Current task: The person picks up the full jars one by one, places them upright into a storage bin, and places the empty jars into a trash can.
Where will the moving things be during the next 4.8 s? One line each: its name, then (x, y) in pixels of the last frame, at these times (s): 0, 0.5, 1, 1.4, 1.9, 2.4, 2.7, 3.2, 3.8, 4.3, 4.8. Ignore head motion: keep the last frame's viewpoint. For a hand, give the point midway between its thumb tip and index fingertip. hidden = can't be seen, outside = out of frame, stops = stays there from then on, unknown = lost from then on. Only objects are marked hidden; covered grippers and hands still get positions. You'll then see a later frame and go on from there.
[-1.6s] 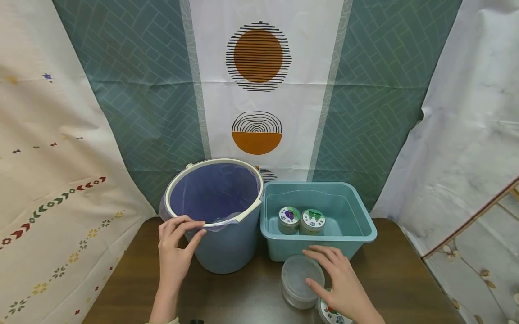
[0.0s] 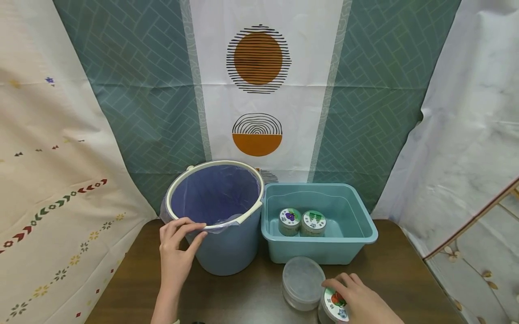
clear jar with tomato-label lid: (333, 308) (336, 300) (331, 279) (322, 258) (306, 230) (277, 186) (256, 178) (237, 171) (238, 169) (238, 177) hidden
right hand: (324, 307) (325, 298) (322, 278) (314, 258) (297, 225) (267, 184) (245, 174) (225, 169) (227, 163) stops

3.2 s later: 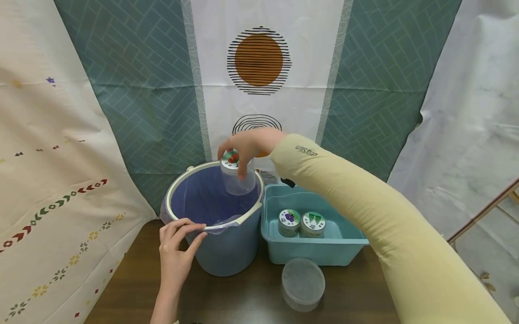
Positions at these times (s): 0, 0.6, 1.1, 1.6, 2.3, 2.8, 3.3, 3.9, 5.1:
right hand: (226, 170) (227, 163) (226, 164) (227, 163) (233, 164) (249, 174) (272, 208) (286, 253) (289, 287)

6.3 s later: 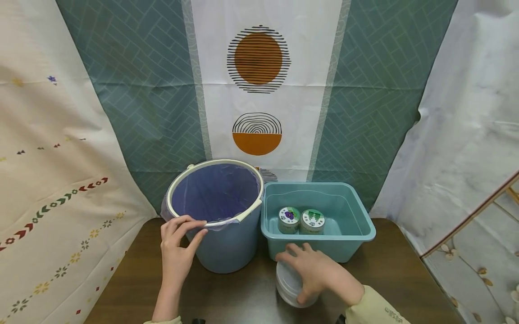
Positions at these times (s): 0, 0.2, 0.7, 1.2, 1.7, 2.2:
wide translucent round container: (298, 280) (296, 277) (288, 251) (256, 207) (224, 188) hidden
right hand: (283, 282) (282, 279) (271, 252) (236, 209) (205, 193) unknown

